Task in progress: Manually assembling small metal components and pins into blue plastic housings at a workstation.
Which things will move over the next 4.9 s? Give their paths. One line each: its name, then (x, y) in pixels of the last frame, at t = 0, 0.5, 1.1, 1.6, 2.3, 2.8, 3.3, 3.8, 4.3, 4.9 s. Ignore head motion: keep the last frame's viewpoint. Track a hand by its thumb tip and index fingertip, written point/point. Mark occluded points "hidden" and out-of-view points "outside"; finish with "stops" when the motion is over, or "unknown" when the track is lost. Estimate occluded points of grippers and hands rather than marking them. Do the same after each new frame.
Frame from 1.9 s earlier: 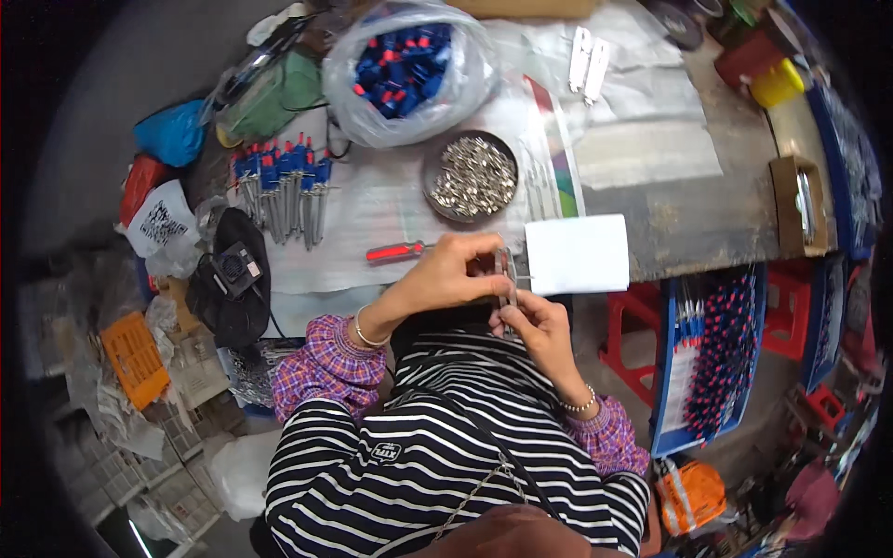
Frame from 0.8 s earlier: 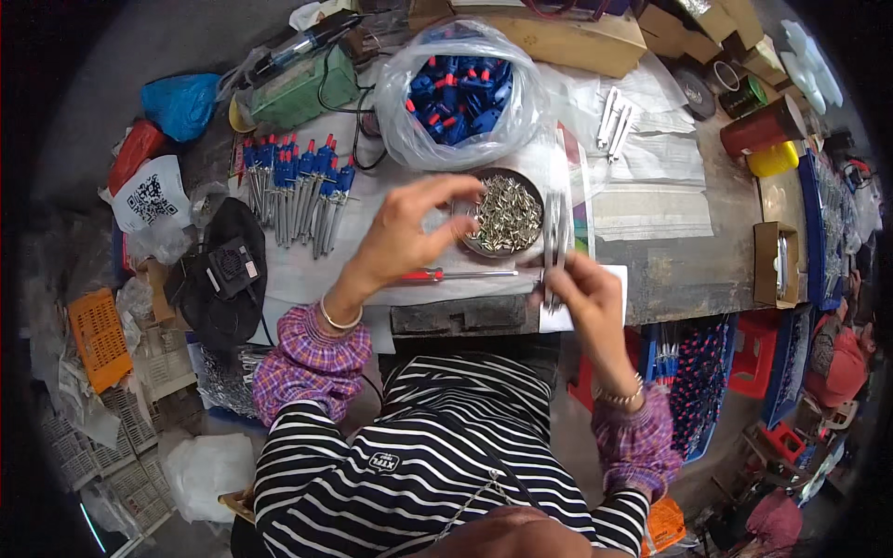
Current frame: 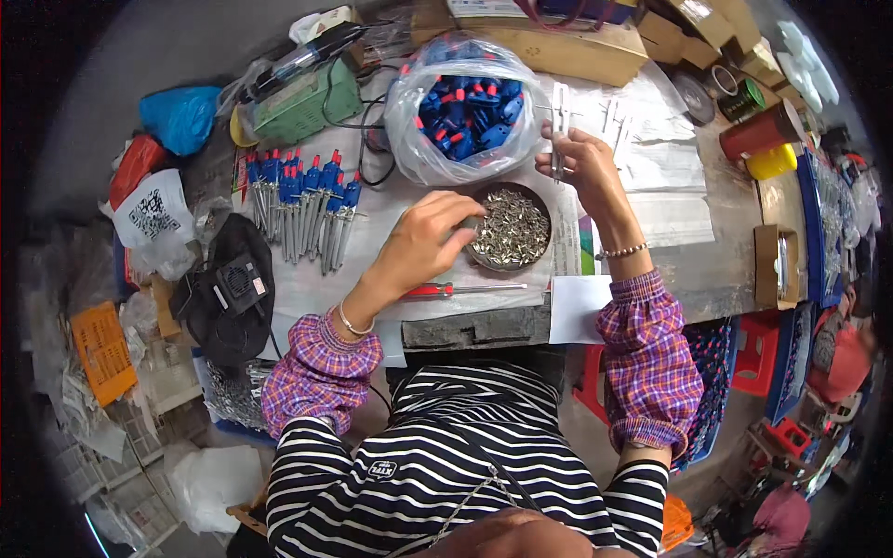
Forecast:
metal compass legs: (560, 133) (567, 265) (572, 352) (567, 346) (556, 341) (567, 353) (558, 309) (525, 270) (540, 313) (552, 119)
red-handled screwdriver: (446, 289) (446, 289) (446, 289) (424, 286) (554, 304) (454, 300) (458, 293) (436, 288) stops
left hand: (470, 236)/(479, 213) (526, 236)/(532, 202) (514, 312)/(528, 301) (397, 295)/(413, 276) (549, 313)/(559, 308) (434, 298)/(453, 287) (430, 288)/(441, 274) (414, 278)/(423, 260) (404, 96)/(429, 69) (449, 100)/(475, 84)
right hand: (557, 139)/(544, 135) (568, 282)/(556, 282) (573, 359)/(573, 352) (568, 357)/(573, 347) (558, 354)/(562, 348) (574, 362)/(551, 349) (553, 312)/(544, 304) (523, 279)/(522, 254) (541, 321)/(536, 324) (548, 105)/(537, 113)

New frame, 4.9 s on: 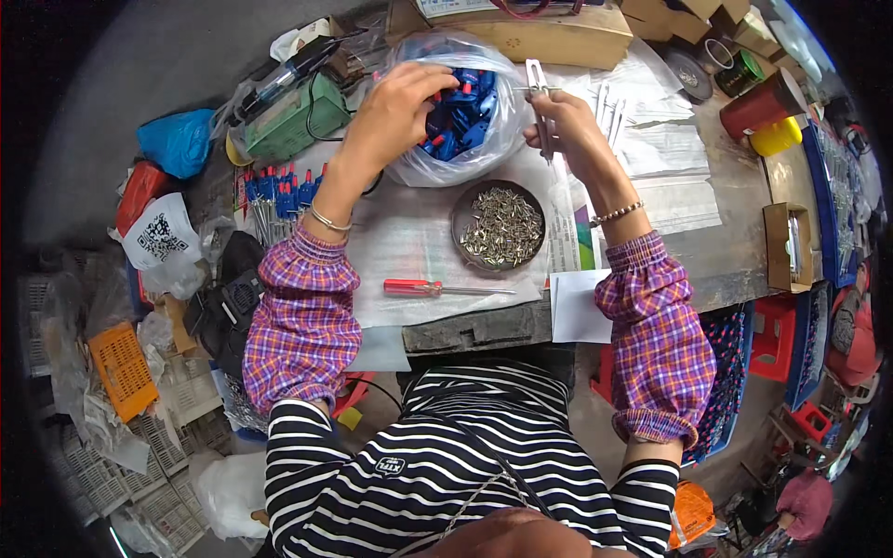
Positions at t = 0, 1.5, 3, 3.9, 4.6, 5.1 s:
metal compass legs: (540, 109) (635, 359) (559, 346) (545, 357) stops
blue housing with red tip: hidden (544, 319) (554, 310) (538, 334) (530, 349) (531, 345)
left hand: (430, 101)/(454, 82) (534, 316)/(542, 305) (554, 290)/(552, 285) (529, 347)/(547, 326) (520, 359)/(536, 342) (522, 353)/(539, 336)
right hand: (533, 96)/(525, 104) (635, 355)/(627, 353) (557, 355)/(552, 363) (549, 362)/(541, 373) (539, 366)/(535, 381) (542, 366)/(533, 373)

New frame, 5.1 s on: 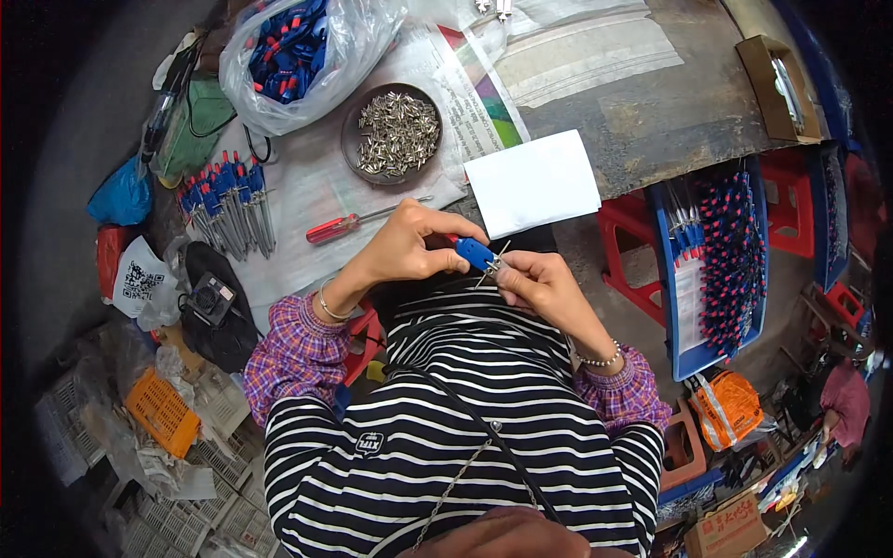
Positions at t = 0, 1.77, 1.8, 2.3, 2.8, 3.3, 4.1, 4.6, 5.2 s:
metal compass legs: (497, 269) (490, 264) (490, 264) (490, 266) (488, 267) (494, 265) (484, 267) (485, 261) (480, 249)
blue housing with red tip: (474, 254) (466, 251) (466, 251) (465, 252) (464, 254) (471, 251) (463, 247) (464, 235) (462, 221)
right hand: (498, 274)/(493, 285) (493, 272)/(488, 281) (493, 272)/(488, 281) (492, 275)/(487, 284) (488, 275)/(484, 284) (498, 273)/(494, 285) (483, 271)/(485, 285) (484, 266)/(479, 274) (480, 256)/(472, 263)

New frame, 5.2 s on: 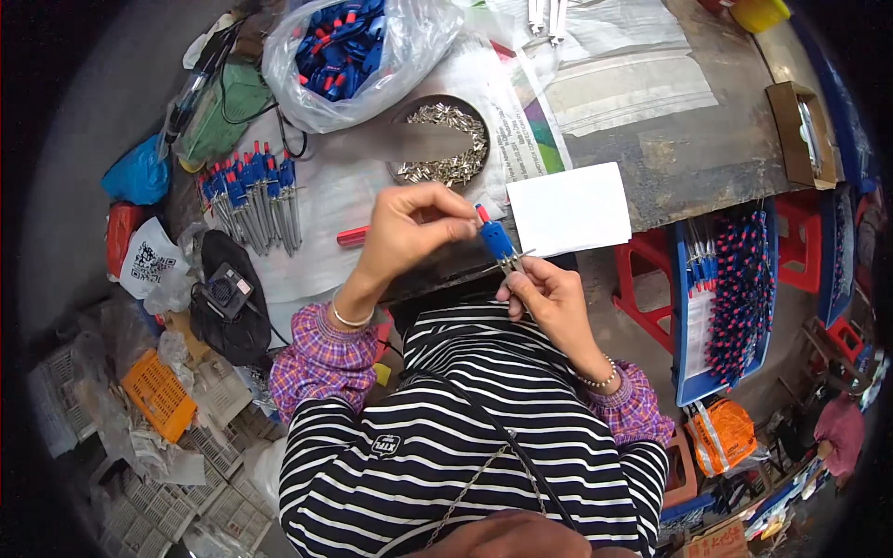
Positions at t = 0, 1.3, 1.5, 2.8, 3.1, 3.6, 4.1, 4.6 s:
metal compass legs: (512, 268) (508, 281) (519, 276) (516, 272) (516, 271) (509, 276) (341, 219) (254, 201)
blue housing with red tip: (497, 239) (489, 257) (500, 247) (500, 240) (501, 241) (490, 249) (321, 176) (244, 166)
left hand: (469, 231)/(472, 221) (483, 257)/(488, 232) (481, 235)/(485, 208) (483, 243)/(482, 232) (480, 243)/(482, 222) (481, 255)/(488, 223) (323, 181)/(320, 148) (241, 169)/(242, 143)
right hand: (512, 275)/(503, 281) (511, 292)/(506, 294) (518, 285)/(513, 298) (513, 279)/(507, 284) (515, 281)/(509, 289) (509, 288)/(500, 293) (514, 287)/(501, 269) (509, 290)/(498, 277)

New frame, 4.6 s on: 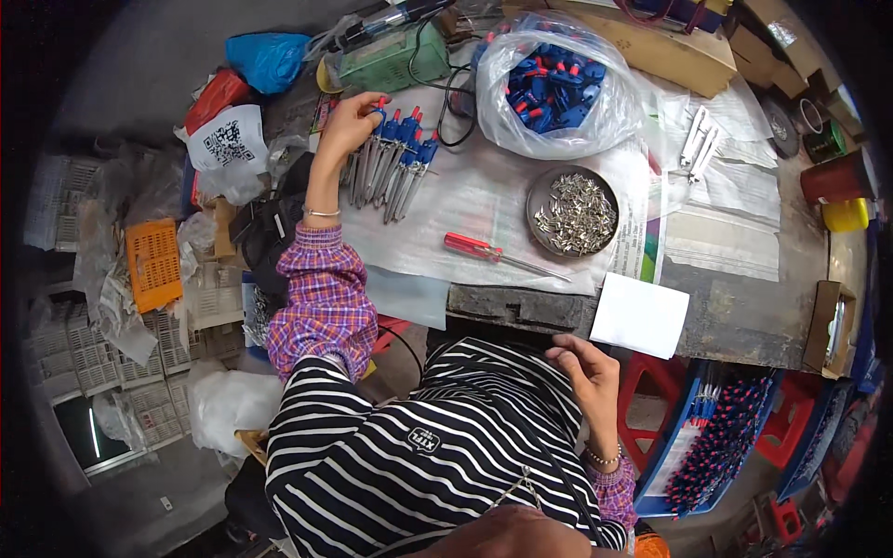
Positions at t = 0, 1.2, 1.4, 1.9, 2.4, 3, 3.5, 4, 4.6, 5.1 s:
metal compass legs: (705, 152) (705, 152) (705, 152) (705, 152) (692, 166) (717, 153) (759, 196) (602, 322) (607, 348) (607, 344)
left hand: (375, 121)/(388, 98) (465, 72)/(476, 60) (492, 80)/(506, 65) (488, 82)/(498, 63) (500, 111)/(513, 93) (507, 128)/(521, 112) (547, 179)/(565, 158) (596, 293)/(611, 280) (530, 274)/(547, 263) (472, 265)/(494, 253)
right hand: (563, 354)/(557, 340) (617, 122)/(609, 93) (616, 86)/(614, 70) (644, 135)/(643, 127) (692, 151)/(703, 146) (717, 159)/(724, 146) (769, 194)/(771, 178) (598, 324)/(613, 286) (600, 358)/(591, 358) (602, 362)/(609, 349)

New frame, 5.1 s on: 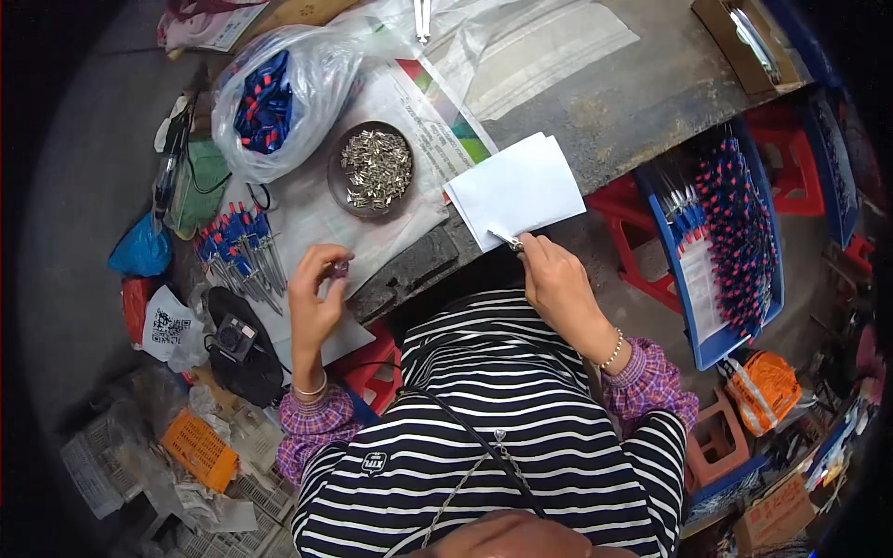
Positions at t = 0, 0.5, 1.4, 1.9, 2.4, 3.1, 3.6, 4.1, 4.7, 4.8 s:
red-handled screwdriver: (339, 268) (468, 227) (332, 264) stops
metal compass legs: (513, 244) (514, 248) (459, 250) (311, 45) (316, 60) (314, 109) (450, 257) (434, 253) (445, 273) (445, 273)
blue housing with red tip: hidden hidden hidden hidden hidden hidden (351, 183) (435, 259) (406, 232) (417, 241)
left hand: (342, 277)/(346, 255) (485, 237)/(488, 225) (338, 248)/(335, 223) (272, 82)/(289, 47) (289, 76)/(302, 45) (277, 68)/(289, 47) (339, 208)/(371, 171) (423, 268)/(449, 227) (413, 242)/(422, 204) (410, 233)/(419, 210)
right hand: (527, 262)/(523, 245) (533, 271)/(523, 249) (506, 250)/(496, 239) (356, 32)/(363, 48) (370, 54)/(377, 71) (430, 77)/(442, 98) (484, 257)/(490, 271) (473, 238)/(459, 242) (468, 276)/(473, 287) (467, 277)/(472, 288)

